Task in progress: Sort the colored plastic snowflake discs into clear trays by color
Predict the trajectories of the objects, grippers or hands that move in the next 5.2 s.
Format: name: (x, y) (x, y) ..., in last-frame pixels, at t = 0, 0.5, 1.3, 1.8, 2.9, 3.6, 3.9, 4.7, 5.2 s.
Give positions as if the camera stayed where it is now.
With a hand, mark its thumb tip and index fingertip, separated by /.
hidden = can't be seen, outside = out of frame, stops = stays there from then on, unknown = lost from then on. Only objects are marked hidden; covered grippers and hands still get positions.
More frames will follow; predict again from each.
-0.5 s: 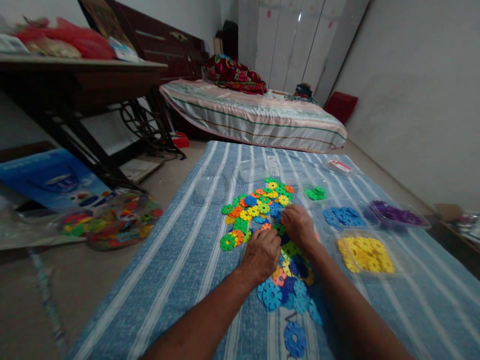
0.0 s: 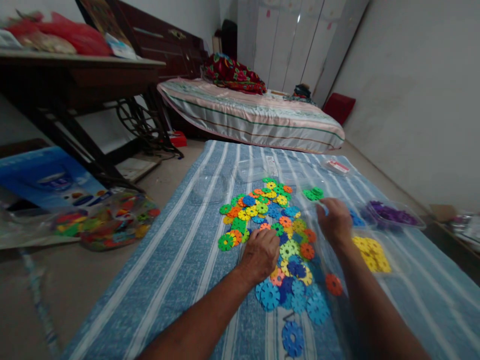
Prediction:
small blue snowflake disc: (275, 211) (273, 210) (306, 209) hidden hidden hidden hidden hidden hidden
right hand: (320, 205)/(319, 203) (272, 216)/(275, 216) (310, 209)/(308, 214) (292, 220)/(291, 224) (288, 225)/(285, 230) (292, 230)/(291, 229) (279, 231)/(278, 228) (289, 231)/(289, 238) (303, 227)/(298, 230)

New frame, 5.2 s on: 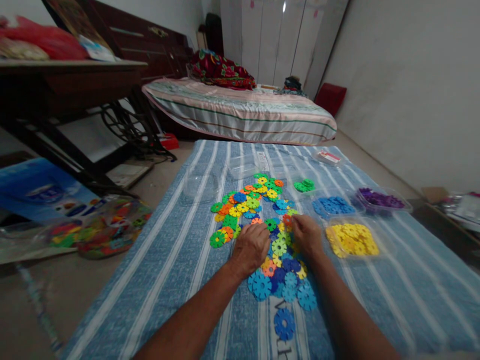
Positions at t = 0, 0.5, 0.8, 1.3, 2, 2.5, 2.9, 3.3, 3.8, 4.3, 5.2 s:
left hand: (268, 239)/(271, 237) (268, 236)/(270, 237) (268, 236)/(269, 236) (261, 236)/(269, 234) (237, 216)/(239, 214) (245, 223)/(246, 218) (252, 227)/(255, 221) (261, 230)/(266, 228) (262, 230)/(267, 230) (263, 229)/(266, 233) (286, 256)/(286, 242)
right hand: (292, 220)/(289, 223) (297, 219)/(293, 222) (289, 221)/(290, 221) (289, 222)/(289, 221) (295, 219)/(292, 222) (297, 219)/(293, 222) (298, 219)/(295, 223) (299, 218)/(295, 223) (300, 215)/(299, 225) (303, 211)/(294, 216) (304, 212)/(293, 220)

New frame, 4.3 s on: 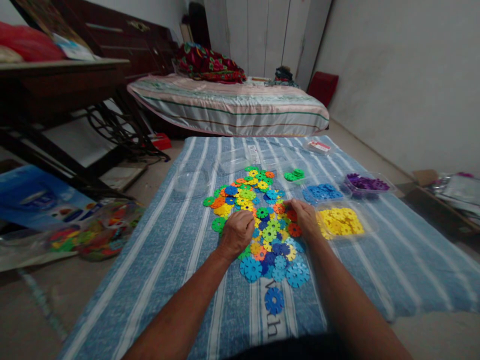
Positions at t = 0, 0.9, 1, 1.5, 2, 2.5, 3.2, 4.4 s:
left hand: (252, 219)/(256, 223) (275, 243)/(275, 230) (276, 243)/(276, 230) (271, 235)/(272, 228) (262, 226)/(264, 229) (248, 219)/(252, 219) (234, 213)/(237, 211) (235, 213)/(238, 216)
right hand: (291, 200)/(283, 206) (290, 200)/(282, 209) (290, 200)/(281, 210) (287, 202)/(281, 210) (287, 205)/(282, 212) (284, 207)/(281, 212) (282, 218)/(281, 221) (278, 228)/(272, 221)

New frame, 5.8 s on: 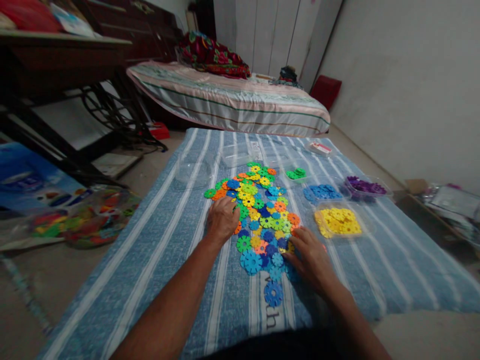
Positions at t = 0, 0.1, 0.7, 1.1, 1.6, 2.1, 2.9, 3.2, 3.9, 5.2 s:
large blue snowflake disc: (273, 293) (273, 293) (273, 293) (273, 293) (273, 293) (273, 293) (263, 254) stops
orange snowflake disc: (321, 249) (321, 249) (321, 249) (320, 248) (318, 248) (304, 226) (285, 198) stops
pile of mixed-color snowflake discs: (256, 216) (256, 216) (256, 216) (256, 216) (256, 216) (255, 217) (247, 206) (245, 202) (240, 201) (240, 201)
left hand: (237, 208)/(238, 209) (237, 208)/(237, 210) (236, 208)/(238, 209) (236, 208)/(237, 209) (236, 208)/(238, 210) (276, 275)/(277, 236) (266, 239)/(265, 221) (259, 222)/(259, 207) (256, 211)/(257, 206) (250, 198)/(251, 202)
right hand: (285, 252)/(286, 243) (286, 253)/(287, 244) (289, 250)/(290, 247) (292, 240)/(297, 246) (307, 243)/(307, 232) (279, 286)/(291, 243) (260, 226)/(263, 209) (257, 211)/(257, 202) (279, 186)/(273, 197) (277, 186)/(275, 199)

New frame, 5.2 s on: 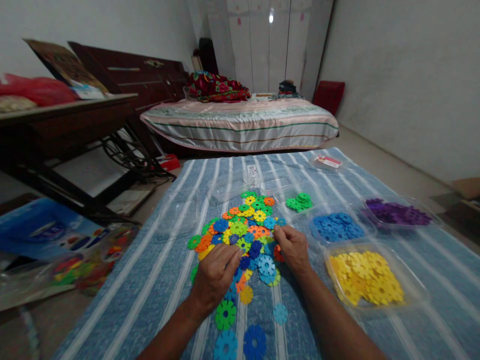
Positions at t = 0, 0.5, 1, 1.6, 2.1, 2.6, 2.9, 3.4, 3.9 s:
small pale blue snowflake disc: (240, 252) (258, 185) (275, 182) (275, 182) (275, 182) hidden hidden hidden hidden
light blue snowflake disc: (269, 223) (269, 223) (269, 223) (270, 221) (259, 207) (274, 183) stops
small light blue snowflake disc: hidden hidden hidden hidden hidden (268, 230) (268, 231) (269, 230) (274, 176)
left hand: (240, 254)/(243, 256) (257, 189)/(257, 189) (256, 227)/(256, 232) (269, 227)/(267, 230) (258, 203)/(255, 211) (266, 214)/(266, 218) (264, 233)/(265, 233) (264, 234)/(264, 234) (266, 178)/(260, 175)
right hand: (276, 227)/(277, 243) (275, 227)/(276, 243) (277, 225)/(277, 241) (279, 223)/(278, 239) stops

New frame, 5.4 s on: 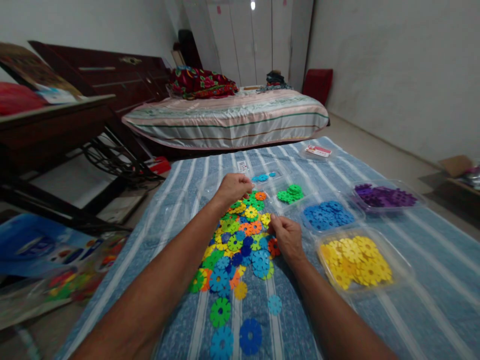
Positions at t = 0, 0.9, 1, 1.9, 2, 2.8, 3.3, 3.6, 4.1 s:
large light blue snowflake disc: (259, 260) (263, 260) (262, 261) (274, 170) stops
large light blue snowflake disc: (261, 268) (261, 268) (261, 268) (261, 268) (261, 268) (262, 269) (258, 270) (254, 234) (274, 169)
left hand: (254, 188)/(252, 188) (259, 271)/(259, 261) (258, 272)/(258, 265) (258, 235)/(257, 237) (255, 256)/(256, 258) (261, 279)/(260, 272) (258, 277)/(255, 274) (259, 228)/(248, 229) (264, 217)/(259, 223)

